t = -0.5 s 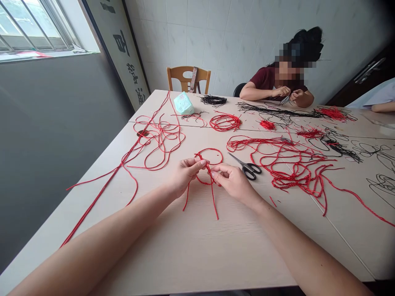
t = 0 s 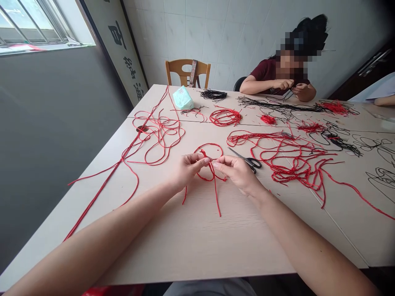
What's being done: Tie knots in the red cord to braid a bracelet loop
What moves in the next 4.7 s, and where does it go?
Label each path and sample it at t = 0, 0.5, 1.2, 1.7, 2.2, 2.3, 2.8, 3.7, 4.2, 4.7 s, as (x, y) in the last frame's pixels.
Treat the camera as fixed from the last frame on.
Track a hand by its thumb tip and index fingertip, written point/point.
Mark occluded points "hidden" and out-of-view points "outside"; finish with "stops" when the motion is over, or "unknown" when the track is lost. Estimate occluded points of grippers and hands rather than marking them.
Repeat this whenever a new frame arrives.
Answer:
red braided cord bracelet: (210, 162) (211, 162) (209, 161) (210, 161) (210, 161) (209, 161) (209, 162) (204, 159) (202, 158) (208, 163)
left hand: (210, 158)/(210, 165) (213, 161)/(211, 166) (210, 158)/(211, 164) (211, 158)/(212, 164) (212, 158)/(213, 163) (211, 156)/(211, 162) (213, 156)/(215, 162) (201, 149)/(201, 153) (197, 147)/(197, 151) (213, 161)/(213, 166)
right hand: (213, 164)/(212, 167) (217, 163)/(217, 167) (212, 167)/(211, 167) (216, 162)/(214, 163) (215, 160)/(214, 161) (214, 161)/(214, 162) (204, 166)/(195, 172) (193, 185)/(183, 199) (190, 191)/(181, 210) (212, 168)/(216, 166)

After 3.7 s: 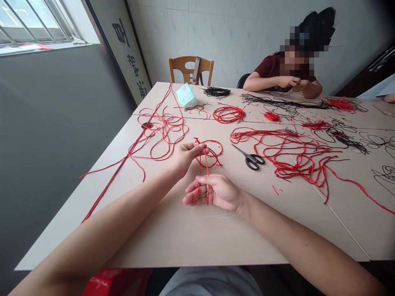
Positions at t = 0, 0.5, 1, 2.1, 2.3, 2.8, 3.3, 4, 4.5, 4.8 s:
red braided cord bracelet: (208, 154) (206, 152) (212, 157) (216, 160) (215, 160) (215, 160) (213, 158) stops
left hand: (205, 145)/(205, 149) (202, 142)/(201, 147) (217, 156)/(217, 161) (218, 156)/(217, 165) (218, 156)/(217, 165) (218, 156)/(218, 164) (215, 154)/(215, 161) (217, 153)/(217, 160) (216, 152)/(216, 160) (214, 150)/(215, 159)
right hand: (197, 178)/(188, 191) (195, 183)/(186, 201) (216, 163)/(220, 161) (222, 157)/(222, 159) (222, 157)/(222, 158) (222, 157)/(222, 157) (219, 162)/(218, 162) (218, 155)/(220, 156) (220, 153)/(218, 153) (218, 156)/(213, 159)

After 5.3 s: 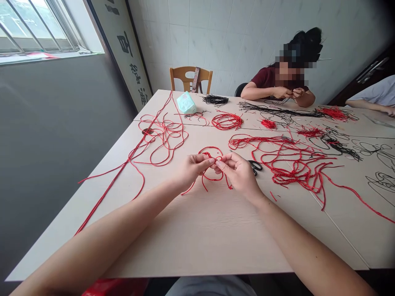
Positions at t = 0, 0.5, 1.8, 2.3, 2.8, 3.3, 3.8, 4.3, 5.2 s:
left hand: (215, 159)/(217, 167) (217, 161)/(216, 167) (212, 155)/(213, 158) (215, 161)/(219, 164) (215, 161)/(216, 167) (213, 161)/(213, 167) (214, 164)/(213, 171) (217, 167)/(216, 173) (219, 170)/(218, 176)
right hand: (218, 162)/(220, 163) (220, 161)/(223, 161) (225, 155)/(219, 156) (218, 166)/(210, 166) (236, 150)/(236, 147) (223, 160)/(220, 159) (220, 165)/(216, 153) (224, 159)/(222, 160) (237, 148)/(238, 143)

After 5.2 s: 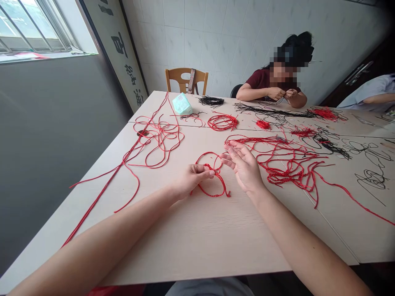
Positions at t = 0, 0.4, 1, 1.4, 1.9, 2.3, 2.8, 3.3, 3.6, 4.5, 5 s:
red braided cord bracelet: (211, 173) (204, 160) (203, 163) (209, 168) (210, 166) (210, 165) (206, 161) (204, 162) (205, 164) (205, 162) (201, 157)
left hand: (215, 172)/(214, 178) (207, 158)/(207, 165) (206, 159)/(206, 164) (214, 166)/(210, 175) (219, 164)/(211, 174) (216, 167)/(210, 173) (213, 162)/(210, 166) (208, 162)/(207, 167) (209, 162)/(208, 168) (208, 162)/(207, 168) (202, 154)/(202, 158)
right hand: (232, 149)/(233, 144) (199, 174)/(197, 174) (205, 177)/(206, 181) (214, 162)/(212, 167) (219, 157)/(221, 162) (222, 155)/(223, 160) (217, 161)/(219, 167) (221, 159)/(217, 160) (217, 164)/(215, 164) (218, 159)/(216, 167) (198, 175)/(195, 172)

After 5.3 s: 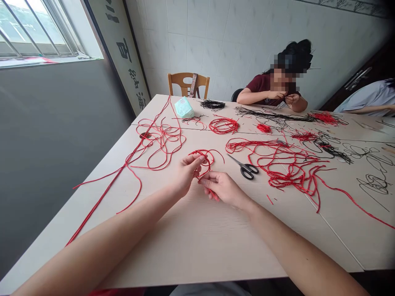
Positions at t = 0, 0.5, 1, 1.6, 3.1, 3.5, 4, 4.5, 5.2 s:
red braided cord bracelet: (204, 162) (207, 167) (208, 168) (209, 172) (211, 169) stops
left hand: (206, 158)/(207, 162) (213, 169)/(210, 176) (216, 173)/(216, 176) (215, 175)/(211, 180) (214, 169)/(212, 168) (213, 169)/(213, 172) (209, 162)/(210, 172) (215, 172)/(214, 170) (201, 156)/(205, 160)
right hand: (202, 180)/(201, 184) (216, 171)/(215, 173) (217, 166)/(219, 171) (217, 175)/(217, 174) (219, 166)/(217, 169) (217, 165)/(215, 167) stops

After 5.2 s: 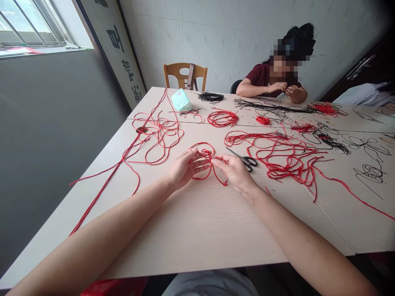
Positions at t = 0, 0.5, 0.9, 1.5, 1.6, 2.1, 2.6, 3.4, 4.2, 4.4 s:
left hand: (198, 149)/(202, 153) (190, 146)/(191, 151) (190, 145)/(185, 152) (200, 148)/(194, 155) (201, 147)/(195, 156) (213, 170)/(217, 165) (215, 168)/(209, 174) (194, 148)/(195, 147) (208, 157)/(206, 162) (210, 157)/(207, 161)
right hand: (213, 159)/(211, 162) (224, 160)/(226, 165) (230, 152)/(233, 158) (233, 145)/(241, 155) (234, 145)/(243, 154) (239, 142)/(245, 153) (229, 148)/(236, 156) (215, 159)/(215, 165) (212, 161)/(212, 163) (211, 163)/(211, 168)

